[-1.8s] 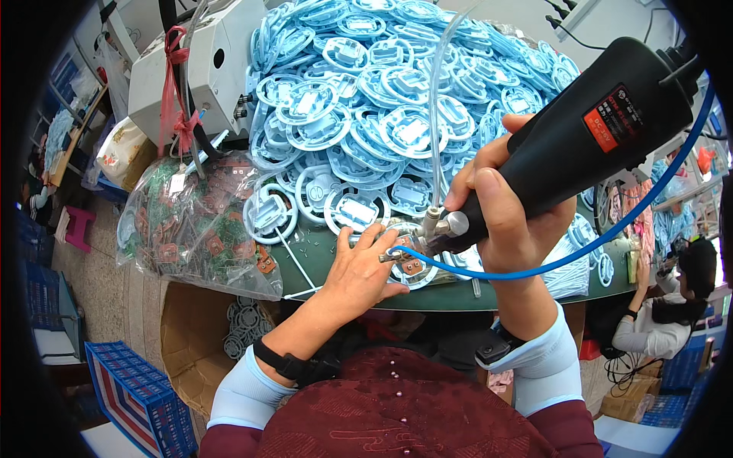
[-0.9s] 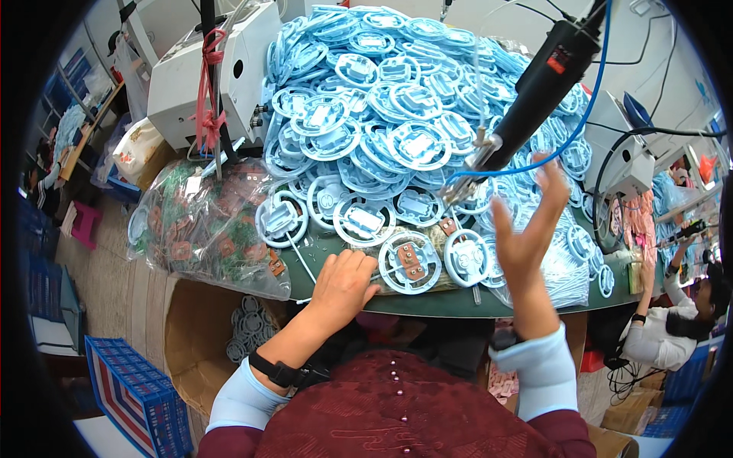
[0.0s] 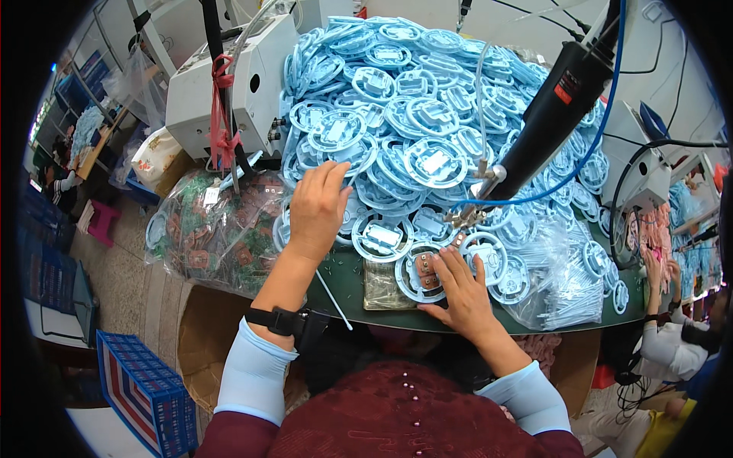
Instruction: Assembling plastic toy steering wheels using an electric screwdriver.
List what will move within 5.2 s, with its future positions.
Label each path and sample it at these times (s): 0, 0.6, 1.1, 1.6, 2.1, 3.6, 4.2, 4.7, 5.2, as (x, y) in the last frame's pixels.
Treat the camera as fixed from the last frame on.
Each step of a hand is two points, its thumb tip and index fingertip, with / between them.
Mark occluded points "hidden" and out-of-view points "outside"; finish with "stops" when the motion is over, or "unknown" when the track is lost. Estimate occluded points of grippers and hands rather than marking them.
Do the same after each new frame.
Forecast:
black electric screwdriver: (554, 114) (554, 114) (554, 114) (554, 114) (554, 114) (554, 114) (554, 114) (554, 114) (552, 73)
light blue plastic steering wheel: (424, 273) (440, 233) (429, 235) (421, 238) (378, 272) hidden hidden hidden hidden
light blue plastic steering wheel: (381, 236) (370, 226) (352, 242) (358, 255) (348, 273) hidden hidden hidden hidden
light blue steering wheel with stick: (484, 256) (484, 256) (484, 256) (484, 256) (484, 256) (484, 260) (519, 296) (414, 304) (397, 284)
small brown and green circuit board: (426, 271) hidden hidden hidden hidden (431, 265) (447, 249) (455, 262) (455, 262)
left hand: (347, 194)/(347, 178) (347, 229)/(346, 227) (324, 245)/(330, 244) (336, 260)/(334, 247) (326, 274)/(326, 247) (105, 245)/(101, 230) (436, 275)/(452, 259) (418, 304)/(417, 265) (400, 310)/(424, 294)
right hand: (427, 308)/(436, 258) (453, 256)/(454, 259) (445, 255)/(447, 263) (441, 252)/(437, 257) (408, 265)/(405, 271) (488, 293)/(493, 259) (526, 323)/(536, 304) (506, 269)/(523, 246) (537, 123)/(528, 77)

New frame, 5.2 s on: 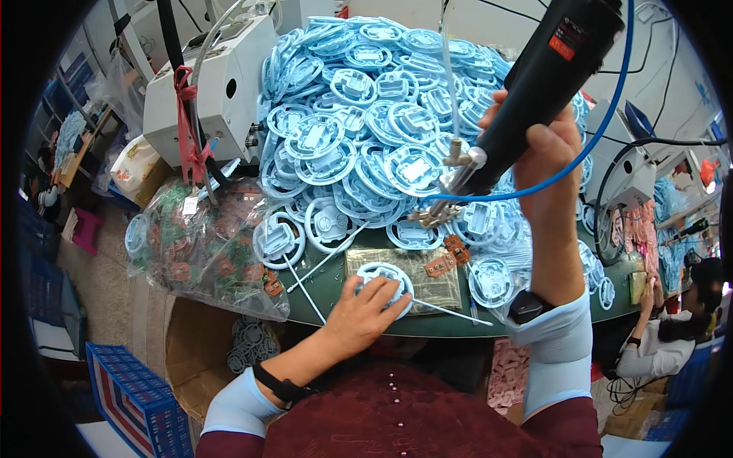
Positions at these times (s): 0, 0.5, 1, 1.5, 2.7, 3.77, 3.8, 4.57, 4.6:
black electric screwdriver: (544, 80) (569, 150) (476, 132) (471, 140) (500, 130) (413, 142) (412, 140) (554, 154) (558, 159)
light blue steering wheel with stick: (383, 289) (388, 288) (393, 290) (393, 289) (392, 292) (394, 288) (394, 288) (395, 281) (396, 281)
left hand: (386, 315)/(409, 299) (364, 278)/(363, 258) (388, 291)/(377, 262) (393, 320)/(377, 266) (374, 276)/(371, 252) (390, 314)/(355, 242) (390, 313)/(355, 242) (373, 280)/(371, 261) (375, 284)/(371, 259)
right hand: (527, 131)/(519, 83) (607, 147)/(555, 71) (467, 148)/(471, 94) (460, 157)/(468, 104) (498, 124)/(490, 62) (415, 166)/(426, 110) (412, 168)/(423, 113) (533, 142)/(528, 85) (540, 149)/(537, 92)

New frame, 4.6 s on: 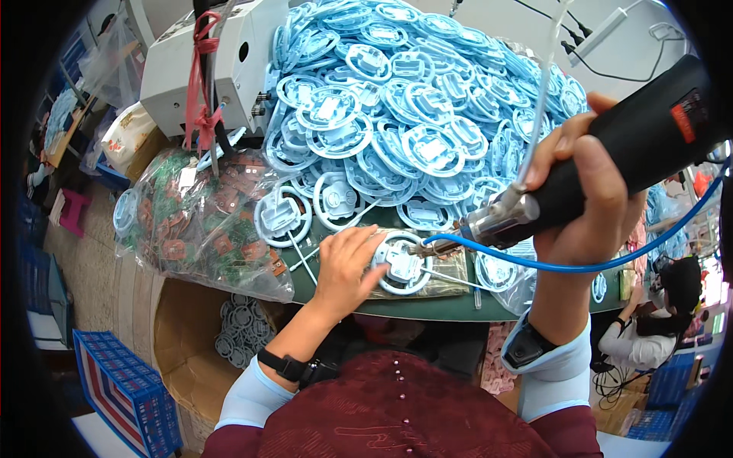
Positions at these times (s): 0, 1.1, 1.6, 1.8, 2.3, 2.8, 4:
black electric screwdriver: (619, 149) (641, 189) (592, 197) (590, 194) (602, 187) (540, 171) (592, 187)
left hand: (380, 265)/(377, 240) (384, 267)/(383, 246) (396, 295)/(399, 245) (395, 294)/(399, 245) (390, 285)/(387, 234) (392, 288)/(380, 230) (406, 288)/(419, 283)
right hand: (590, 139)/(580, 88) (608, 174)/(599, 117) (530, 204)/(544, 158) (521, 201)/(541, 158) (539, 187)/(548, 119) (449, 193)/(473, 140) (539, 196)/(549, 150)

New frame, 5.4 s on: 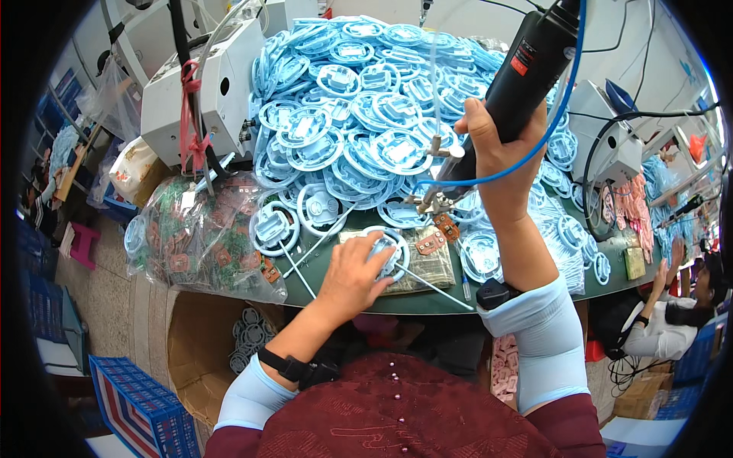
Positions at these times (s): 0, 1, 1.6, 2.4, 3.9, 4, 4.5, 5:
black electric screwdriver: (515, 89) (506, 80) (506, 80) (506, 80) (506, 80) (504, 69) (487, 79) (425, 78)
light blue steering wheel with stick: (381, 254) (379, 257) (378, 247) (411, 248) (364, 274) (367, 275) (377, 273) (376, 273)
left hand: (388, 283)/(396, 252) (365, 278)/(383, 234) (366, 270)/(365, 224) (380, 258)/(389, 245) (339, 288)/(353, 267) (340, 292)/(355, 269) (348, 290)/(366, 267) (358, 273)/(362, 243)
right hand: (468, 105)/(494, 85) (400, 266)/(395, 270) (399, 250)/(396, 251) (448, 259)/(437, 261) (487, 149)/(503, 107) (483, 128)/(490, 85) (461, 122)/(471, 78) (444, 113)/(451, 70)

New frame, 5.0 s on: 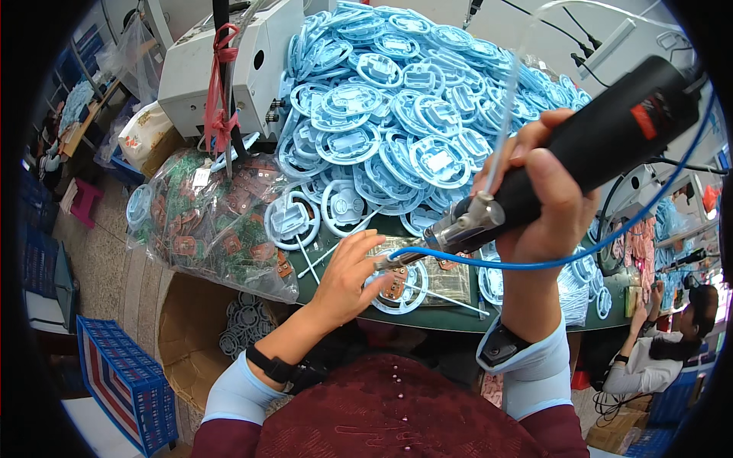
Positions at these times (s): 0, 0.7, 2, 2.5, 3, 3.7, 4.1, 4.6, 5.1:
black electric screwdriver: (584, 147) (552, 145) (580, 183) (574, 175) (590, 202) (560, 200) (577, 199) (581, 202) (611, 191)
left hand: (378, 279)/(389, 250) (385, 319)/(394, 278) (393, 312)/(399, 267) stops
right hand: (533, 152)/(537, 103) (489, 170)/(503, 118) (510, 202)/(525, 146) (503, 192)/(520, 138) (509, 222)/(533, 156) (455, 240)/(479, 182) (468, 239)/(495, 166) (472, 233)/(500, 179) (543, 224)/(560, 152)

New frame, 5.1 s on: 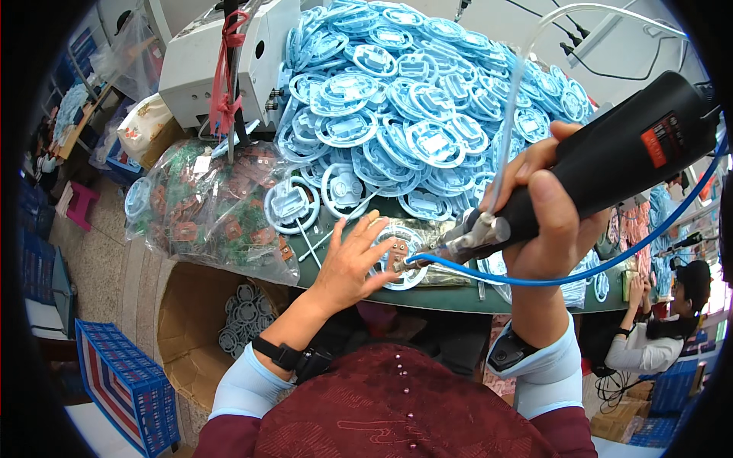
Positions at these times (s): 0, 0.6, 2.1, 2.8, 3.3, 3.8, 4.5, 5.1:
black electric screwdriver: (601, 160) (576, 175) (564, 121) stops
light blue steering wheel with stick: (399, 258) (397, 258) (395, 245) (401, 245) (401, 245) (401, 245) (405, 216) (114, 207)
small brown and green circuit board: hidden hidden (449, 238) (449, 238) (449, 238) (449, 238) (431, 238) (409, 238)
small brown and green circuit board: (396, 256) (396, 257) (396, 244) (366, 212) (347, 207) (427, 214) hidden hidden
left hand: (389, 269)/(392, 241) (394, 291)/(396, 248) (393, 256)/(383, 241) (359, 229)/(350, 214) (333, 231)/(327, 210) (394, 221)/(385, 188) (364, 262)/(360, 240) (104, 223)/(110, 217)
right hand: (537, 177)/(548, 116) (493, 197)/(509, 149) (434, 263)/(439, 259) (446, 246)/(447, 227) (449, 258)/(448, 240) (482, 266)/(486, 249) (427, 238)/(424, 235) (418, 249)/(413, 233)

